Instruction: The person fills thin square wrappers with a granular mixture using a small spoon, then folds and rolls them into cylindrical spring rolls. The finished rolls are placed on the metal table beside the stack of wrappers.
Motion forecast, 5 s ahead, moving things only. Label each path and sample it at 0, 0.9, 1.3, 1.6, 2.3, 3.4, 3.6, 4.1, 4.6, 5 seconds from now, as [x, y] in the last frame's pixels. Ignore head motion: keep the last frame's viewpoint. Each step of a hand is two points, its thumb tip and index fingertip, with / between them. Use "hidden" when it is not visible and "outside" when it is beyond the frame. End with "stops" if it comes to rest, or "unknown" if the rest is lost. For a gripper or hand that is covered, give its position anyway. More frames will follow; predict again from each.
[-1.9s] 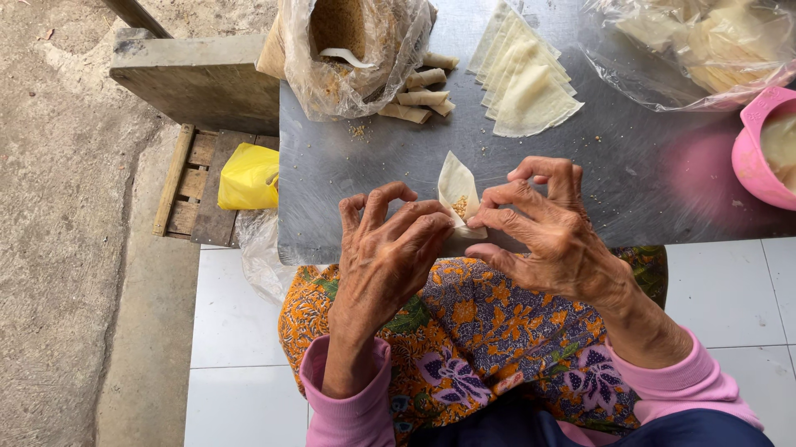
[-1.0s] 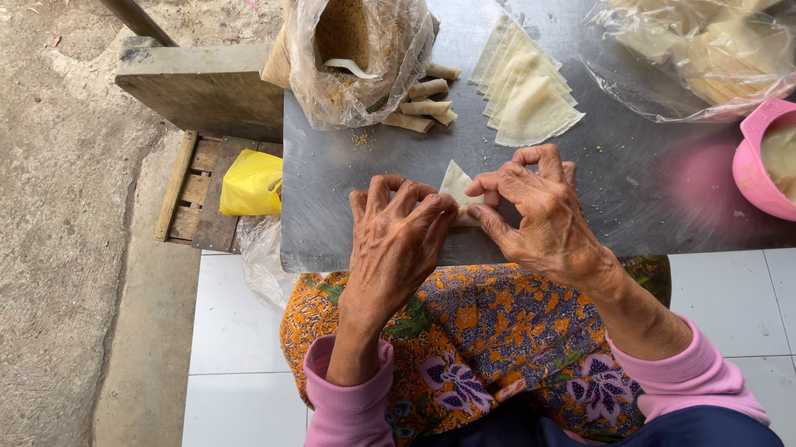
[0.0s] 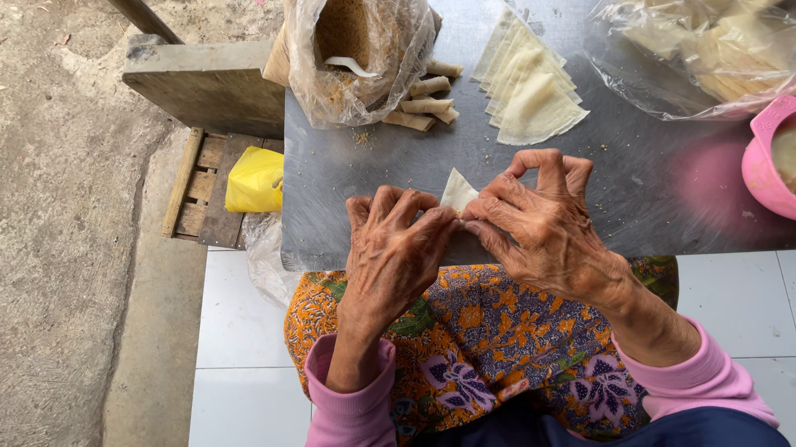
filled spring roll wrapper: [459, 201] [456, 197] [459, 192] [456, 190] [424, 189] [406, 171] [406, 171] [478, 158] [447, 138] [428, 145]
thin triangular wrapper: [540, 112] [540, 112] [540, 112] [540, 112] [540, 112] [540, 112] [534, 105] [565, 81] [568, 22] [463, 190]
left hand: [456, 228]/[453, 218] [456, 227]/[453, 208] [457, 222]/[452, 203] [453, 220]/[452, 198] [417, 214]/[407, 156] [415, 216]/[390, 158] [434, 219]/[422, 165] [444, 172]/[457, 159] [434, 159]/[457, 120] [436, 231]/[435, 189]
right hand: [464, 229]/[471, 214] [467, 225]/[474, 208] [465, 213]/[474, 198] [465, 217]/[471, 198] [462, 203]/[461, 173] [504, 105]/[505, 94] [536, 148]/[535, 130] [578, 68]/[575, 66] outside/[581, 1] [460, 224]/[461, 212]

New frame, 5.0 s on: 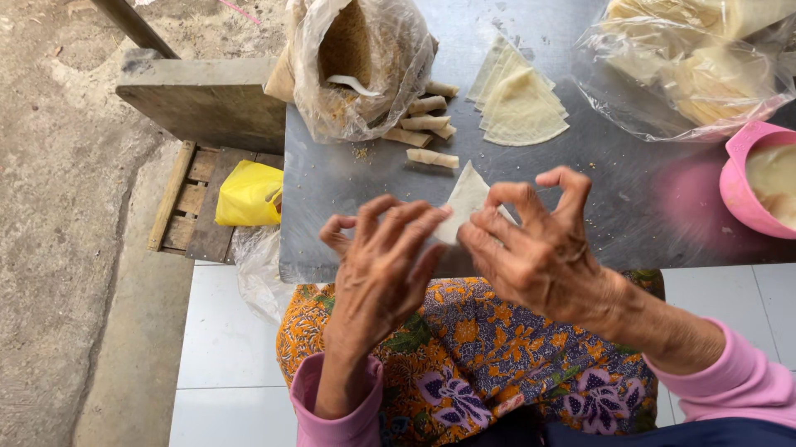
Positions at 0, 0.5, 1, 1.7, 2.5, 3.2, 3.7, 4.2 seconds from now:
thin triangular wrapper: [468, 209] [480, 234] stops
small white plastic spoon: [352, 83] [352, 83] [377, 83] [411, 50] [413, 50] [414, 59] [468, 99] [513, 211]
left hand: [442, 247]/[442, 207] [453, 268]/[450, 244] [451, 264]/[442, 228] [452, 267]/[432, 226] [439, 264]/[427, 243] [436, 268]/[427, 250] [440, 274]/[428, 247] [443, 260]/[437, 250]
right hand: [463, 241]/[466, 229] [430, 147]/[433, 117] [397, 63]/[392, 75] [449, 29]/[439, 37] [447, 31]/[437, 36] [447, 42]/[434, 46] [531, 87]/[516, 91] [566, 205]/[549, 203]

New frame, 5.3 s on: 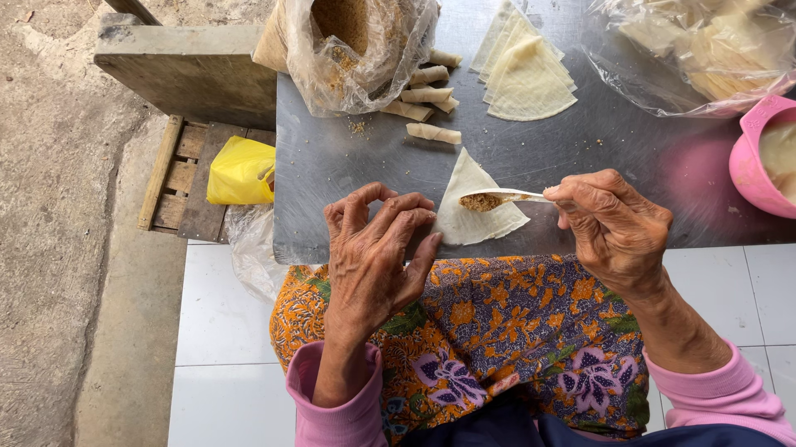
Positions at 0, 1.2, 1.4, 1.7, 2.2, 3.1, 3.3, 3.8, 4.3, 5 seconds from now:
small white plastic spoon: [507, 196] [507, 201] [510, 195] [489, 127] [376, 42] stops
left hand: [438, 239]/[431, 219] [439, 231]/[428, 220] [438, 228]/[429, 220] [434, 229]/[427, 221] [438, 239]/[424, 218] [452, 238]/[435, 223] [452, 240]/[445, 233] [448, 239]/[450, 227] [455, 250]/[450, 222] [441, 249]/[440, 209]
right hand: [559, 196]/[554, 187] [548, 217]/[547, 213] [556, 205]/[558, 200] [549, 125]/[540, 132] [421, 96]/[416, 50] [532, 232]/[543, 215] [524, 224]/[533, 219] [509, 226]/[518, 207] [498, 234]/[508, 215] [494, 242]/[510, 214]

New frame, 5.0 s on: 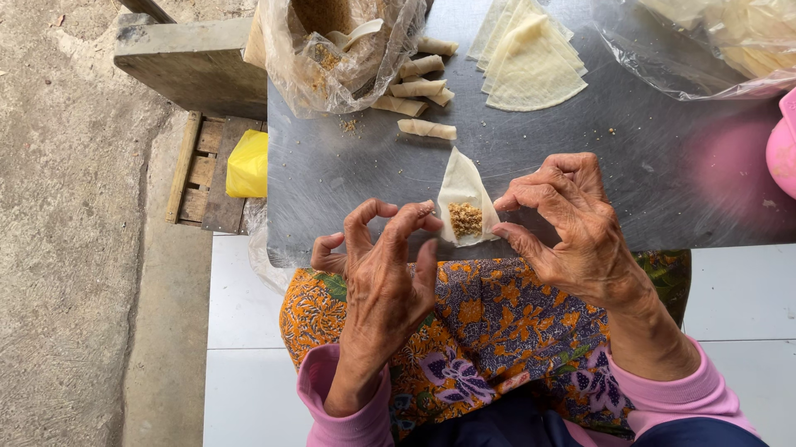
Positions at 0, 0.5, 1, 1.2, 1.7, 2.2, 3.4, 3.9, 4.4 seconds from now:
thin triangular wrapper: [466, 204] [464, 205] [465, 202] [464, 200] [465, 195] [463, 187] stops
left hand: [433, 245]/[425, 206] [440, 238]/[430, 233] [455, 257]/[452, 238] [454, 252]/[455, 238] [438, 239]/[447, 225] [452, 220]/[448, 212] [455, 223]/[453, 207] stops
right hand: [489, 236]/[502, 207] [488, 235]/[499, 211] [483, 238]/[483, 221] [484, 241]/[485, 222] [473, 249]/[477, 220] [479, 215]/[478, 198] [468, 228]/[471, 203] [469, 220]/[471, 202] [467, 222]/[476, 198]

